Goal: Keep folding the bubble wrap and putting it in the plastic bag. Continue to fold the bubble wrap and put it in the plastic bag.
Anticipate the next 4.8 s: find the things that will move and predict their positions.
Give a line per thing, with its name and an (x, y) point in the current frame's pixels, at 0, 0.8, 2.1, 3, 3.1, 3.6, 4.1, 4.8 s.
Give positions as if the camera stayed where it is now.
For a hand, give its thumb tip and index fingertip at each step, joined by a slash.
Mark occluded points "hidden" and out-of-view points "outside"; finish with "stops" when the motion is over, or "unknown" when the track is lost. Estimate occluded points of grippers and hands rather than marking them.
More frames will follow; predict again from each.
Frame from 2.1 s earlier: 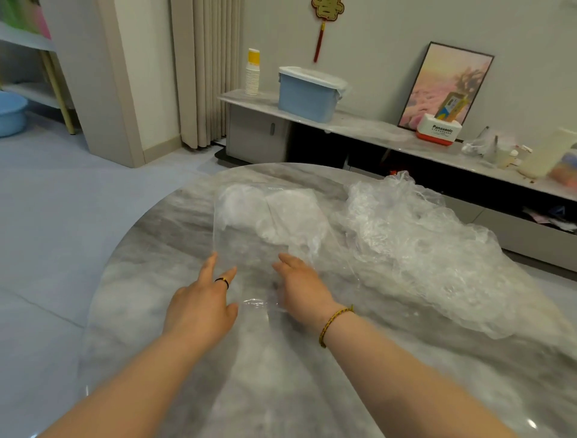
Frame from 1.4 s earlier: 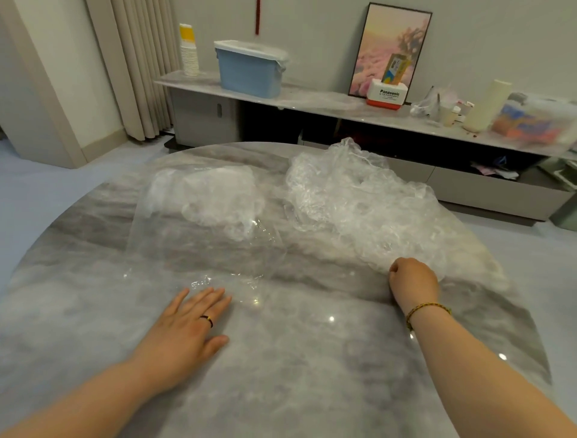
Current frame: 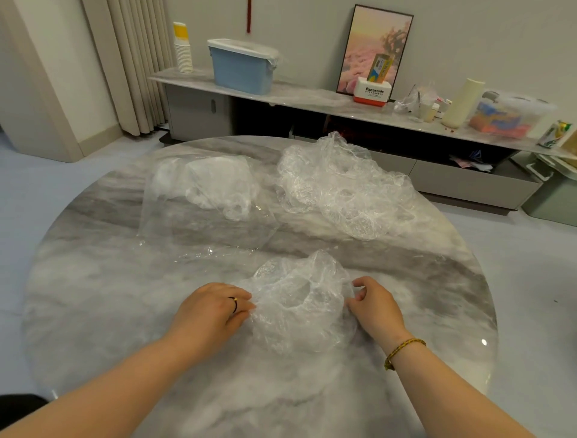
clear crinkled plastic wrap: (296, 309) (269, 307) (267, 358) (278, 351) (269, 350) (263, 357) (247, 356) (251, 351)
clear crinkled plastic wrap: (307, 289) (350, 276) stops
left hand: (252, 313)/(255, 325) (243, 325)/(260, 285) (265, 368)/(262, 316) (277, 388)/(260, 379) (240, 343)/(238, 348) (268, 343)/(254, 358) unknown
right hand: (348, 294)/(351, 278) (307, 353)/(283, 323) (303, 355)/(301, 363) (304, 321)/(301, 321) (305, 319)/(301, 321) (299, 352)/(301, 328) (270, 341)/(271, 356) (303, 331)/(297, 323)

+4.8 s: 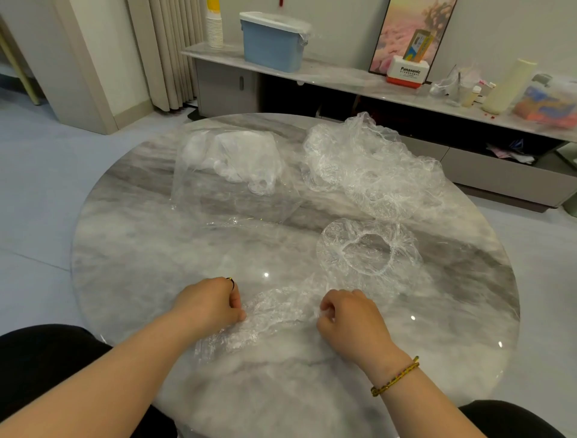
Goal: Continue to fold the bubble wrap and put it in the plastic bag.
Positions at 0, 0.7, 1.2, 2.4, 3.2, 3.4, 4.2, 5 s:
clear plastic bag: (234, 176) (234, 176) (234, 176) (234, 176) (234, 176) (234, 176) (225, 169) (229, 173)
clear crinkled plastic wrap: (270, 314) (284, 300) (301, 311) (292, 309) (295, 278) (294, 269) (212, 184) (210, 164)
left hand: (246, 308)/(238, 307) (255, 280)/(251, 290) (293, 294)/(297, 291) (294, 334)/(304, 309) (287, 272)/(284, 281) (236, 217)/(230, 213) (180, 206)/(184, 169) (180, 211)/(183, 174)
right hand: (321, 300)/(316, 293) (267, 331)/(275, 334) (295, 301)/(302, 302) (306, 305)/(296, 267) (295, 278)/(311, 294) (293, 256)/(289, 263) (210, 174)/(218, 179) (206, 173)/(199, 160)

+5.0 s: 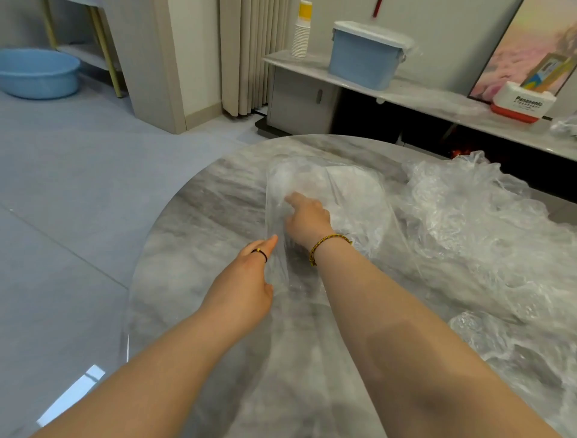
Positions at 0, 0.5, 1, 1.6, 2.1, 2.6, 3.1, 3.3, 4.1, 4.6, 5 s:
clear crinkled plastic wrap: (298, 203) (298, 228) stops
clear crinkled plastic wrap: (518, 366) (518, 366) (522, 375) (433, 367) (405, 378) (393, 388) (400, 382) (404, 383) (401, 400) (394, 416) (399, 415)
left hand: (264, 274)/(273, 223) (285, 285)/(282, 240) (338, 334)/(329, 316) outside/(419, 431) (393, 435)/(365, 435) (383, 398)/(380, 387) outside/(371, 426) outside/(389, 389) (386, 408)/(390, 427) (435, 417)/(424, 368) outside/(407, 383)
right hand: (292, 214)/(283, 194) (320, 262)/(309, 218) outside outside outside (473, 431)/outside outside/(433, 410) outside (482, 425)/outside (463, 436)/outside (468, 425)/(471, 418)

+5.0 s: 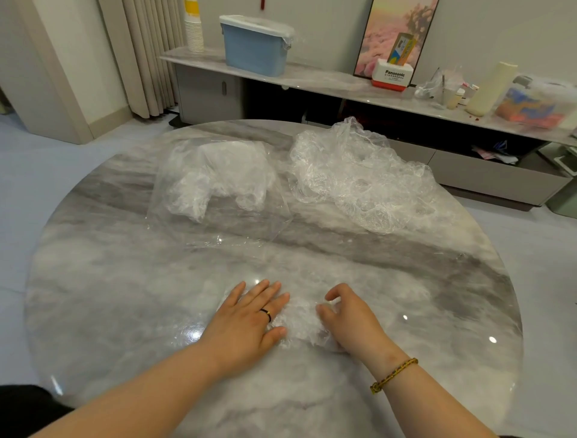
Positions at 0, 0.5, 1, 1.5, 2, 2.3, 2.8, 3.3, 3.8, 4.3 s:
clear crinkled plastic wrap: (293, 321) (288, 318) (301, 316) (309, 315) (295, 277) (322, 244) (286, 317) (298, 311) (293, 315) (295, 310)
left hand: (293, 321)/(282, 289) (285, 335)/(285, 276) (305, 326)/(291, 279) (301, 304)/(303, 278) (291, 262)/(286, 268) (301, 260)/(307, 264) (281, 339)/(262, 342) (289, 309)/(287, 293) (295, 339)/(276, 317) (302, 330)/(279, 290)
right hand: (315, 299)/(320, 296) (300, 301)/(299, 324) (312, 309)/(321, 273) (341, 281)/(336, 273) (309, 291)/(311, 273) (316, 275)/(318, 280) (284, 360)/(293, 332) (294, 302)/(311, 314) (304, 313)/(304, 272) (308, 314)/(300, 267)

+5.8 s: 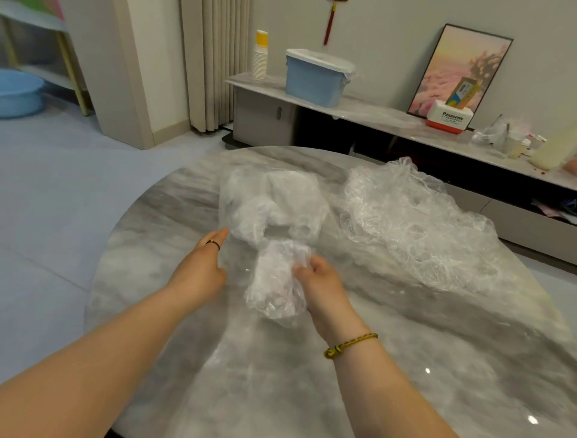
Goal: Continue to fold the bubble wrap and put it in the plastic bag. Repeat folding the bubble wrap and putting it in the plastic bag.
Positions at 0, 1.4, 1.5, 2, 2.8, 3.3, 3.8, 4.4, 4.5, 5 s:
clear plastic bag: (275, 226) (286, 227) (289, 228) (267, 213) (250, 208) stops
clear crinkled plastic wrap: (278, 280) (251, 194) (253, 194) (236, 203) hidden hidden hidden hidden hidden hidden
pile of clear plastic wraps: (419, 222) (419, 222) (419, 222) (419, 222) (419, 222) (412, 228) (425, 251) (412, 247) (411, 245) (421, 250)
left hand: (218, 266)/(222, 221) (208, 267)/(219, 213) (209, 267)/(218, 216) (197, 259)/(185, 215) (336, 205)/(328, 180) (327, 203)/(322, 183) (382, 217)/(380, 198) (379, 255)/(369, 262) (376, 269)/(370, 263) (385, 255)/(378, 254)
right hand: (292, 266)/(284, 261) (242, 197)/(243, 184) (238, 198)/(240, 179) (246, 237)/(234, 221) (397, 212)/(414, 189) (369, 199)/(383, 189) (375, 233)/(378, 221) (400, 197)/(403, 194) (400, 202)/(404, 196) (393, 224)/(390, 219)

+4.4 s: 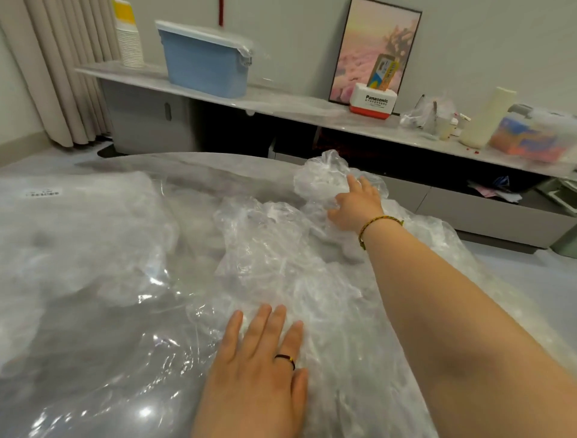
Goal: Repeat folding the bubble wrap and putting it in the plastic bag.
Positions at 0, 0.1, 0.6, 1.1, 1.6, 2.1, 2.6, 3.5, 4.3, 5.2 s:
pile of clear plastic wraps: (361, 289) (357, 283) (379, 309) outside (424, 339) (439, 369) stops
left hand: (302, 346)/(292, 346) (302, 375)/(295, 347) (307, 369)/(300, 344) outside unknown
right hand: (331, 209)/(336, 203) (333, 215)/(337, 204) (325, 260)/(320, 249) outside/(190, 410) (292, 378)/(284, 324) outside outside unknown

